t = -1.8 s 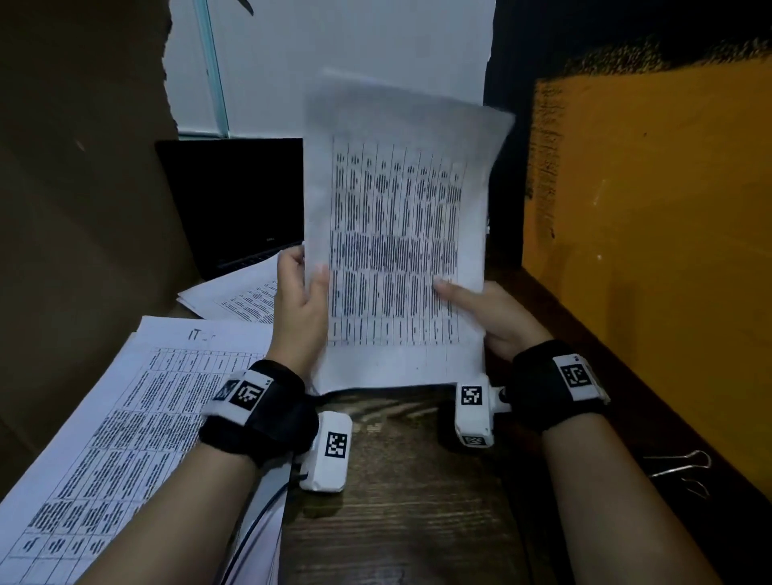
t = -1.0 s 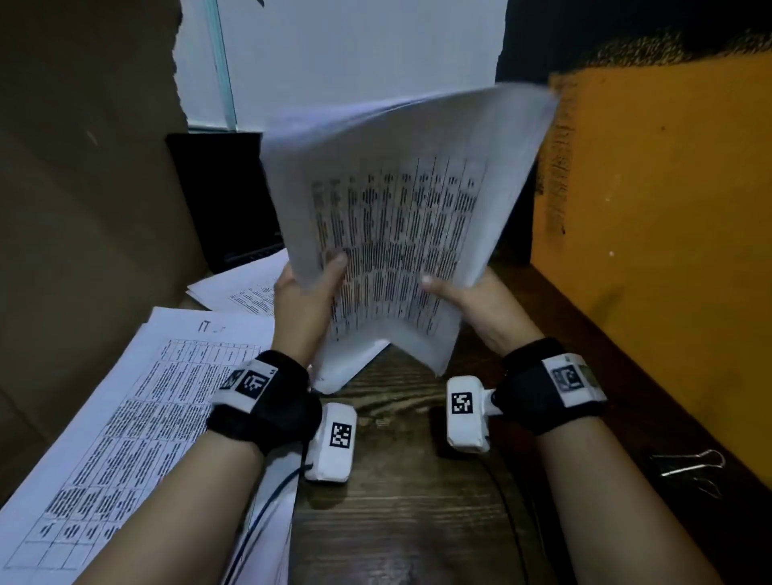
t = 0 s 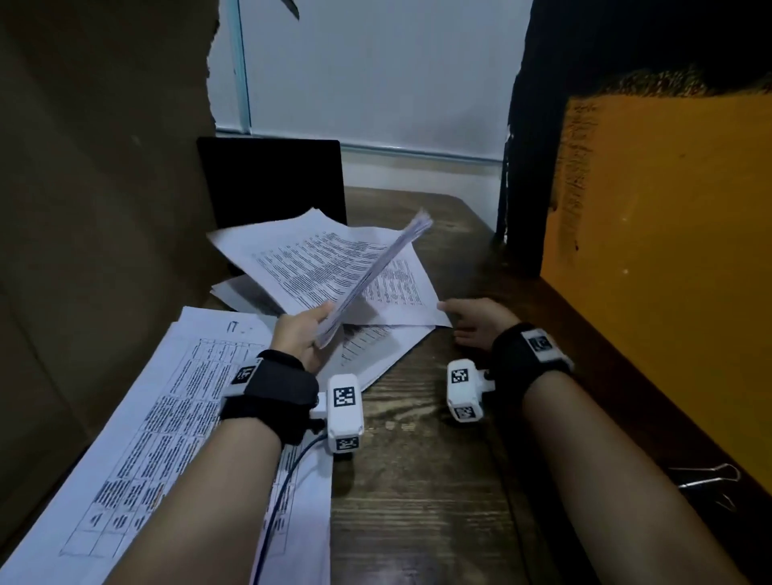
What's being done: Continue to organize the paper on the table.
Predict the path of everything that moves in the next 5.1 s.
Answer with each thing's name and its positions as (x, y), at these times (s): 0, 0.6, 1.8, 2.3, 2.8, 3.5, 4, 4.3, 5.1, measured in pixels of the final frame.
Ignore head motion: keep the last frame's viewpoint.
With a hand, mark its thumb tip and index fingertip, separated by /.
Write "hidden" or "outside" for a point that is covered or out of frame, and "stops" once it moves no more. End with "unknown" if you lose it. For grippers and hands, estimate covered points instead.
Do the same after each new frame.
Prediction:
stack of printed table sheets: (323, 268) (316, 284) (317, 283) (395, 339) (412, 375) (411, 366) (418, 342) (417, 313) (421, 334)
few loose printed sheets: (388, 302) (381, 307) (454, 254) (488, 223) (416, 315) (424, 325) (425, 319) (424, 292) (425, 325)
left hand: (333, 306)/(333, 308) (329, 311)/(330, 314) (333, 310)/(331, 317) (360, 340)/(367, 337) (364, 346)/(368, 337) (362, 338)/(365, 345) (363, 340)/(367, 333) (358, 308)/(371, 310) (358, 325)/(360, 338)
right hand: (433, 308)/(440, 312) (375, 327)/(406, 326) (516, 275)/(508, 279) (506, 299)/(511, 276) (467, 335)/(468, 339) (501, 356)/(488, 350) (493, 370)/(486, 354) (491, 360)/(483, 346) (500, 361)/(496, 354)

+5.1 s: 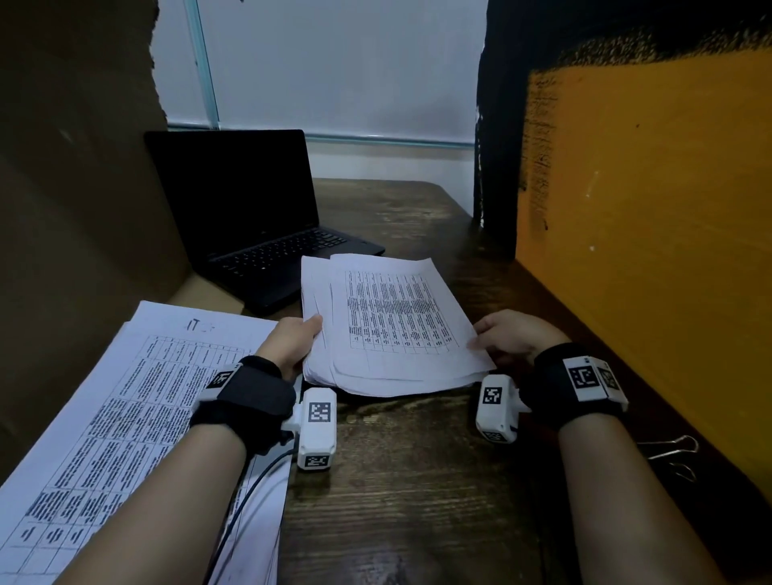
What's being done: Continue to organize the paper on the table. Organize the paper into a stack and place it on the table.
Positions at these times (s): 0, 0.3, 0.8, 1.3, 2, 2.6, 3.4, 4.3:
stack of printed table sheets: (388, 323) (380, 319) (398, 179) (406, 245) (403, 248) (414, 244) (319, 229) (403, 204)
left hand: (323, 317)/(327, 331) (340, 339)/(343, 324) (328, 239)/(323, 223) (367, 266)/(366, 261) (354, 283)/(351, 269) (341, 276)/(352, 277) (277, 276)/(286, 267) (337, 239)/(335, 218)
right hand: (468, 346)/(466, 339) (436, 346)/(431, 347) (434, 245)/(436, 224) (442, 255)/(438, 242) (427, 267)/(442, 254) (425, 289)/(426, 270) (425, 304)/(440, 282) (430, 255)/(433, 240)

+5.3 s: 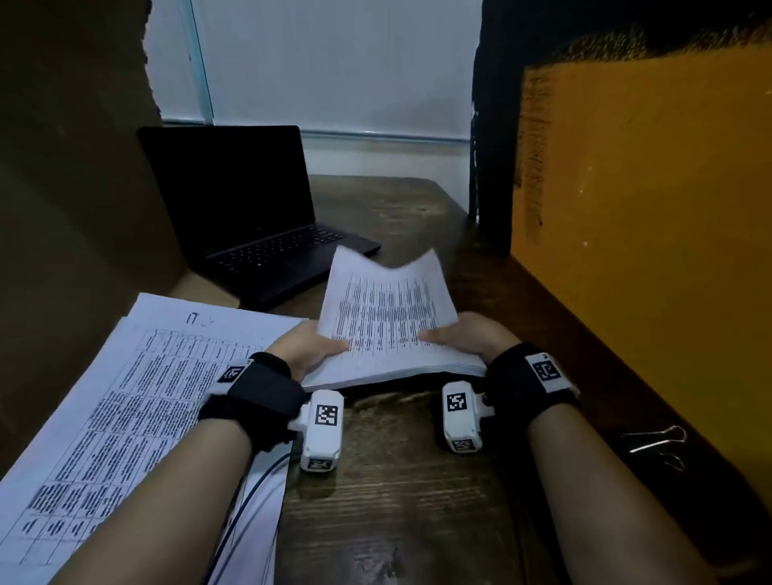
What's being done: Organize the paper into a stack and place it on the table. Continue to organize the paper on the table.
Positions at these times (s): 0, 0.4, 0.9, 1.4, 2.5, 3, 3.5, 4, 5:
stack of printed table sheets: (386, 320) (388, 322) (427, 352) (463, 366) (380, 437) (381, 442) (381, 442) (394, 469) (416, 321)
paper stack marked IT: (135, 428) (135, 428) (191, 455) (197, 480) outside outside outside hidden hidden
printed form with dark bars: hidden hidden hidden hidden (225, 423) (229, 126) (385, 400) (388, 432) (413, 322)
left hand: (350, 338)/(352, 333) (333, 323)/(323, 328) (199, 349)/(123, 336) (150, 452)/(128, 448) (196, 446)/(180, 433) (47, 97)/(50, 103) (297, 370)/(293, 371) (308, 405)/(302, 406) (285, 205)/(257, 202)
right hand: (417, 335)/(424, 335) (420, 335)/(436, 340) (471, 365)/(485, 365) (523, 376)/(522, 385) (455, 458)/(454, 441) (470, 486)/(495, 494) (485, 492)/(504, 505) (462, 462)/(439, 460) (507, 258)/(498, 226)

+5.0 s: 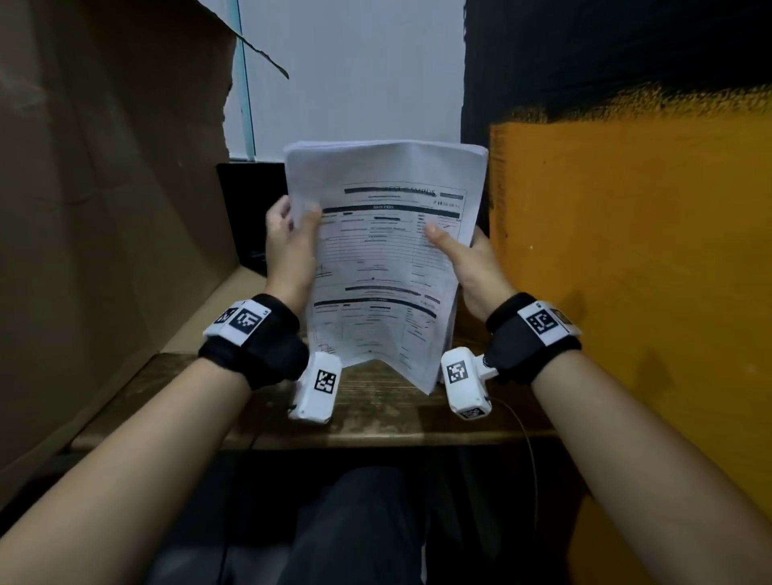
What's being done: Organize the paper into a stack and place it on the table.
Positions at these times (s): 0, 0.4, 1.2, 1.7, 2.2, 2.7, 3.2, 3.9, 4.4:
stack of printed table sheets: (381, 259) (383, 258) (384, 257) (383, 273) (378, 308) (379, 309) (384, 326) (374, 316) (372, 326)
printed form with dark bars: (381, 263) (383, 265) (384, 261) (384, 273) (378, 313) (379, 321) (384, 308) (374, 317) (372, 326)
left hand: (321, 198)/(305, 202) (322, 217)/(319, 219) (358, 257)/(354, 267) (296, 277)/(295, 267) (287, 287)/(294, 275) (286, 309)/(286, 301) (280, 320)/(288, 337) (339, 254)/(315, 207) (394, 214)/(400, 204)
right hand: (426, 229)/(429, 217) (442, 211)/(427, 221) (426, 247)/(430, 243) (481, 280)/(476, 269) (457, 319)/(452, 294) (444, 323)/(451, 305) (462, 316)/(464, 336) (458, 262)/(452, 255) (441, 206)/(439, 204)

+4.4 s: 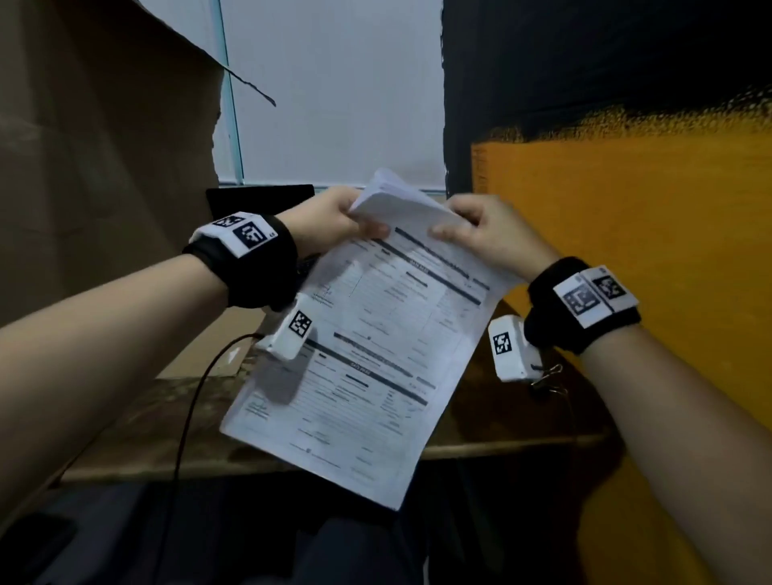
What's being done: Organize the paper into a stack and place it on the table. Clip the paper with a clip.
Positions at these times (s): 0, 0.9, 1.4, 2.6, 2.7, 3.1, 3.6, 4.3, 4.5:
stack of printed table sheets: (368, 344) (389, 413) (386, 429) (386, 439) (385, 438) (387, 435) (379, 394) (392, 345) (379, 333)
printed form with dark bars: (368, 344) (389, 404) (384, 426) (386, 435) (385, 435) (387, 432) (379, 394) (392, 345) (379, 333)
black binder clip: (543, 386) (420, 249) (335, 321) (319, 348) (320, 349) (346, 336) (361, 274) (418, 147) (426, 114)
left hand: (385, 234)/(390, 224) (322, 355)/(322, 354) (325, 354)/(322, 356) (325, 347)/(308, 360) (326, 347)/(309, 360) (319, 357)/(313, 334) (324, 303)/(327, 282) (361, 207)/(358, 185) (355, 199)/(358, 174)
right hand: (430, 226)/(427, 223) (443, 241)/(442, 236) (362, 318)/(356, 315) (328, 322)/(331, 340) (333, 330)/(332, 342) (363, 325)/(351, 329) (385, 231)/(392, 254) (426, 96)/(441, 135) (418, 74)/(441, 107)

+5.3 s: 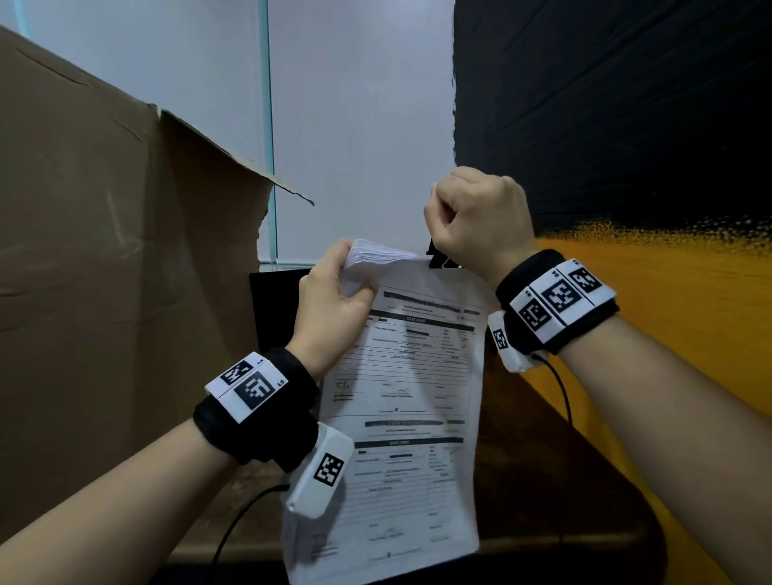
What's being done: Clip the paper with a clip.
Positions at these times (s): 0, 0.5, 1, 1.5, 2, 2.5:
stack of printed table sheets: (398, 413) (386, 402) (400, 395) (381, 367) (396, 456) (399, 459)
printed form with dark bars: (398, 413) (386, 402) (400, 395) (381, 367) (393, 447) (396, 450)
black binder clip: (442, 257) (439, 254) (439, 248) (356, 246) (385, 396) (383, 399)
left hand: (373, 282)/(378, 252) (382, 268)/(391, 243) (381, 260)/(374, 227) (314, 272)/(307, 271) (336, 481)/(343, 469) (328, 478)/(338, 486)
right hand: (441, 192)/(457, 219) (420, 188)/(448, 211) (412, 188)/(441, 215) (438, 394)/(427, 389) (434, 460)/(442, 472) (460, 455)/(452, 461)

